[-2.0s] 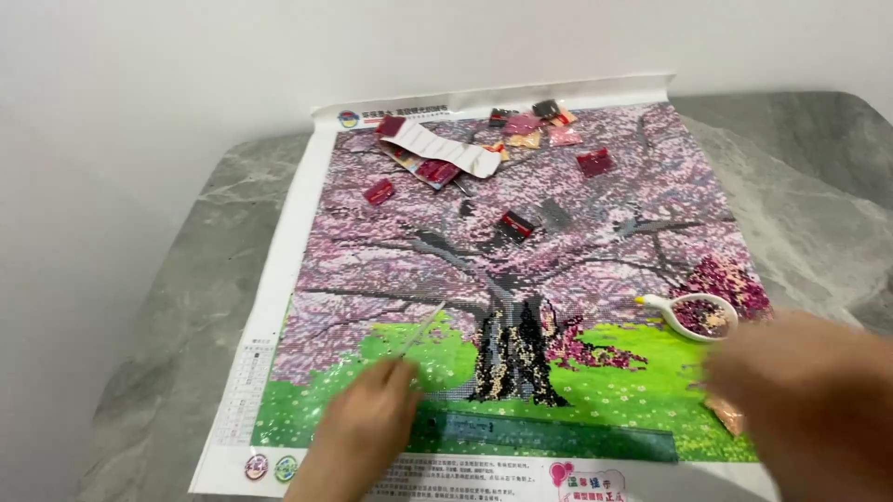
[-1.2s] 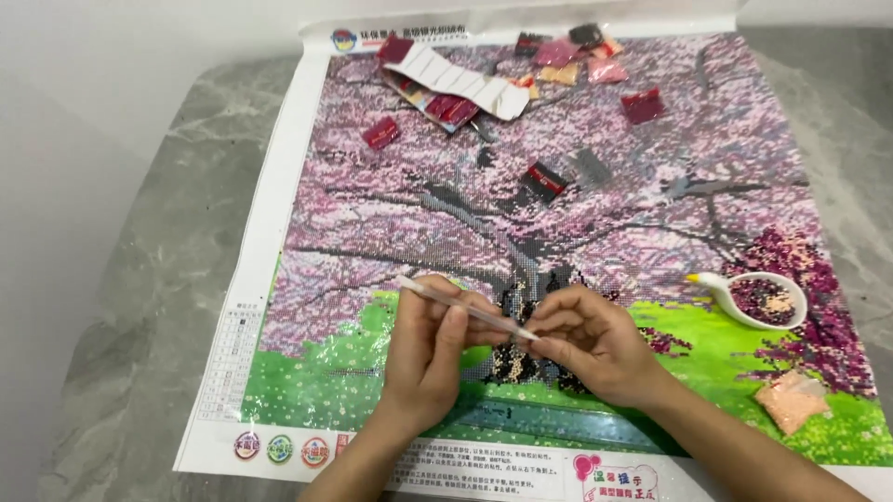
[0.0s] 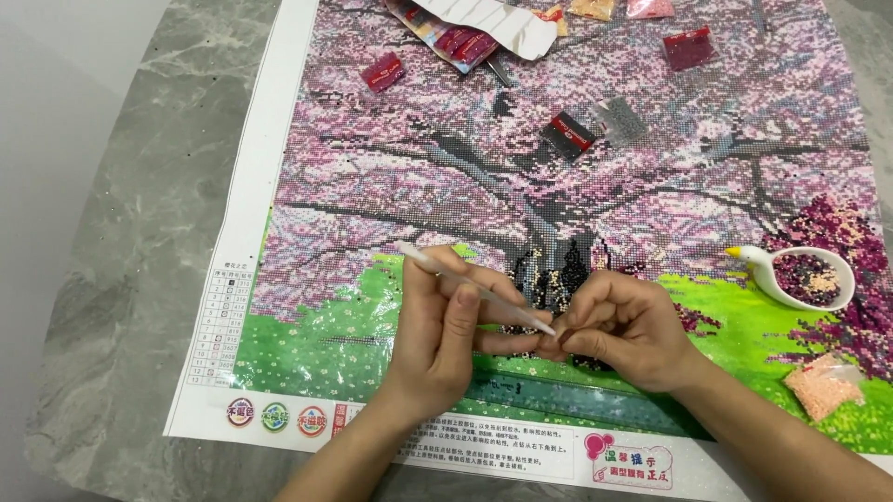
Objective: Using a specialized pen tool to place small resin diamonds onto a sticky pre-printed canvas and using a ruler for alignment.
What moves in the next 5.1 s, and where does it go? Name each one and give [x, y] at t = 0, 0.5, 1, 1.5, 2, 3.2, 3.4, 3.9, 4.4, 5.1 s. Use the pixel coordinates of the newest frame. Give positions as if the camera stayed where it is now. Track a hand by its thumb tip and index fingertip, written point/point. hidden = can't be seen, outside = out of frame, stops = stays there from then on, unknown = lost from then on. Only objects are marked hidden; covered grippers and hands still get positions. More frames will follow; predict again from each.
translucent white diamond painting pen: [477, 289] [479, 295] [476, 322] [478, 295] [251, 287] [293, 305] [277, 302] [346, 335] [426, 363] [440, 383]
left hand: [476, 289]/[473, 280] [477, 300]/[471, 290] [499, 325]/[490, 321] [494, 305]/[473, 289] [290, 284]/[257, 278] [312, 306]/[300, 300] [293, 305]/[273, 300] [347, 342]/[332, 313] [438, 372]/[413, 342] [468, 395]/[432, 372]
right hand: [566, 344]/[568, 324] [571, 336]/[559, 320] [564, 332]/[559, 308] [566, 332]/[561, 311] [544, 355]/[535, 342] [500, 428]/[489, 414] [498, 430]/[491, 416] [503, 417]/[504, 402] [542, 401]/[547, 392] [562, 410]/[555, 390]

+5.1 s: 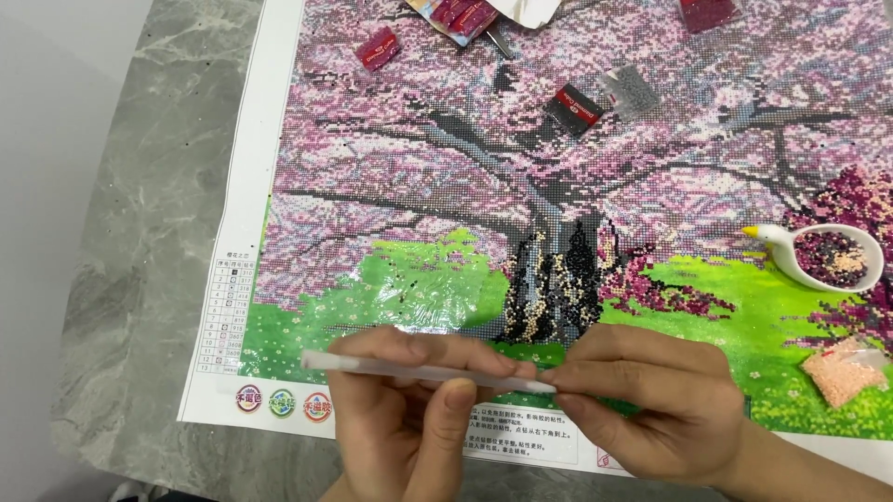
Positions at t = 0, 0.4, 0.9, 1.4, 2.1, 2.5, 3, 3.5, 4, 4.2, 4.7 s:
translucent white diamond painting pen: [428, 374] [429, 375] [516, 448] [422, 380] [435, 361] [440, 382] [457, 421] [436, 435] [461, 445] [465, 446] [476, 444]
left hand: [458, 386]/[421, 362] [460, 390]/[422, 366] [527, 491]/[542, 419] [424, 385]/[391, 365] [436, 361]/[415, 340] [455, 386]/[417, 373] [486, 417]/[445, 417] [469, 428]/[416, 427] [498, 441]/[443, 453] [506, 441]/[455, 456] [517, 442]/[463, 459]
right hand: [561, 398]/[554, 377] [563, 398]/[554, 380] [563, 390]/[550, 374] [564, 395]/[554, 369] [579, 411]/[571, 390] [615, 383]/[575, 367] [620, 390]/[582, 375] [627, 362]/[588, 368] [624, 368]/[585, 372] [623, 363]/[588, 375] [620, 358]/[589, 387]

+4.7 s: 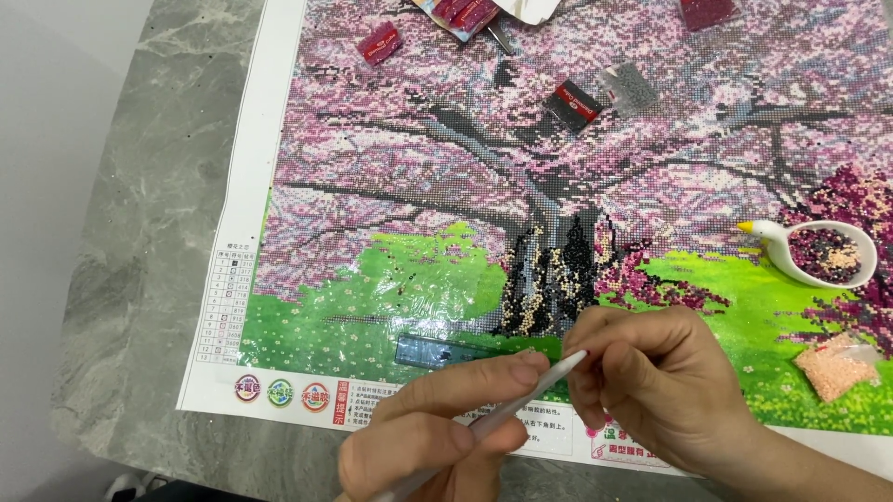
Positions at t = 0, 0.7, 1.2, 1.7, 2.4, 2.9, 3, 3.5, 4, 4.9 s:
translucent white diamond painting pen: [472, 434] [466, 427] [472, 440] [432, 381] [450, 455] [497, 401] [501, 396] [459, 440] [447, 451] [456, 450]
left hand: [512, 433]/[458, 449] [508, 426]/[456, 432] [527, 428]/[484, 445] [467, 389]/[416, 379] [501, 466]/[448, 450] [506, 412]/[473, 381] [508, 404]/[478, 371] [484, 455]/[437, 428] [481, 469]/[431, 441] [497, 467]/[445, 443]
right hand: [616, 353]/[585, 382] [619, 357]/[576, 383] [604, 367]/[561, 359] [595, 411]/[571, 380] [613, 501]/[603, 431] outside/[615, 449] outside/[610, 451] [651, 500]/[613, 453] outside/[618, 437] outside/[633, 442]

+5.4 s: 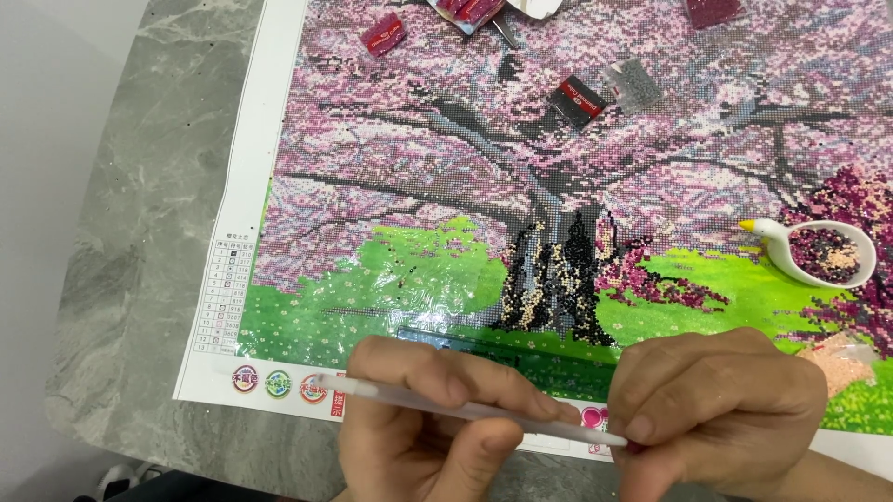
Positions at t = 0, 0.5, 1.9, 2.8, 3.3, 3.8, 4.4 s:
translucent white diamond painting pen: [469, 410] [468, 410] [485, 415] [493, 416] [471, 411] [470, 422] outside
left hand: [505, 425]/[452, 402] [503, 422]/[451, 400] [517, 430]/[467, 402] [513, 435]/[471, 397] [489, 431]/[441, 394] [494, 448]/[447, 406] outside
right hand: [633, 499]/[640, 432] [630, 495]/[638, 431] outside/[636, 432] outside/[645, 457] [611, 483]/[629, 454] outside/[641, 475] outside

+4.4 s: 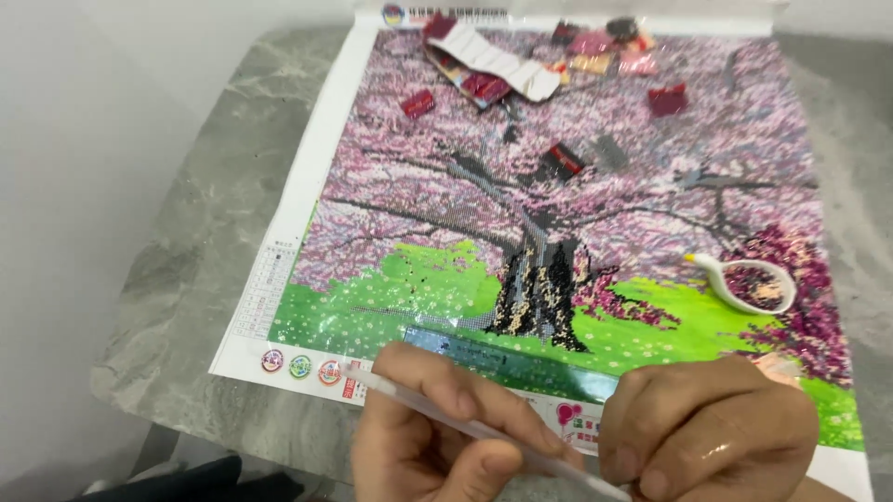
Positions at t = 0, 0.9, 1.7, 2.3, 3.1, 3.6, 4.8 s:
translucent white diamond painting pen: [481, 431] [603, 364] [509, 335] [525, 382] [576, 415] [575, 414] [558, 372]
left hand: [510, 448]/[464, 411] [613, 359]/[563, 335] [515, 328]/[479, 320] [542, 385]/[539, 385] [602, 417]/[598, 405] [604, 417]/[600, 406] [585, 394]/[572, 378]
right hand: outside/[640, 490] [869, 484]/[766, 437] outside/[886, 437] [653, 422]/[655, 394] [641, 435]/[652, 429] [650, 429]/[660, 412] [654, 440]/[671, 416]

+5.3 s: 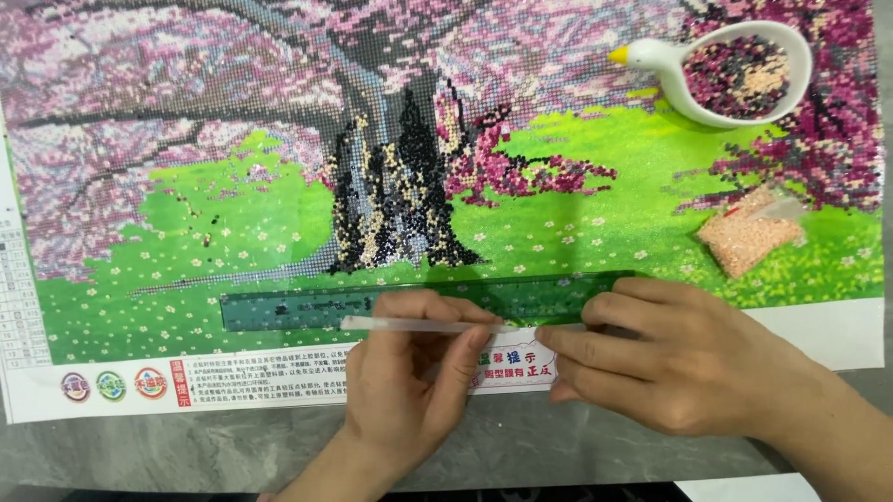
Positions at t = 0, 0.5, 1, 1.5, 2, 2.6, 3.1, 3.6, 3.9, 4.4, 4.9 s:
translucent white diamond painting pen: [426, 325] [452, 341] [452, 340] [457, 344] [461, 338] [468, 364] [466, 358] [448, 354] [450, 365] [444, 354] [377, 365]
left hand: [479, 337]/[455, 318] [496, 338]/[480, 322] [496, 336]/[483, 321] [502, 336]/[489, 324] [498, 339]/[488, 319] [500, 353]/[498, 326] [496, 349]/[494, 325] [478, 345]/[478, 327] [477, 350]/[478, 336] [480, 347]/[478, 331] [425, 368]/[403, 348]
right hand: [546, 390]/[564, 358] [538, 378]/[559, 354] [536, 377]/[560, 352] [535, 372]/[562, 350] [536, 381]/[561, 349] [529, 381]/[560, 353] [527, 384]/[556, 356] [522, 398]/[555, 365] [512, 398]/[546, 367] [519, 402]/[549, 363] [571, 382]/[575, 400]

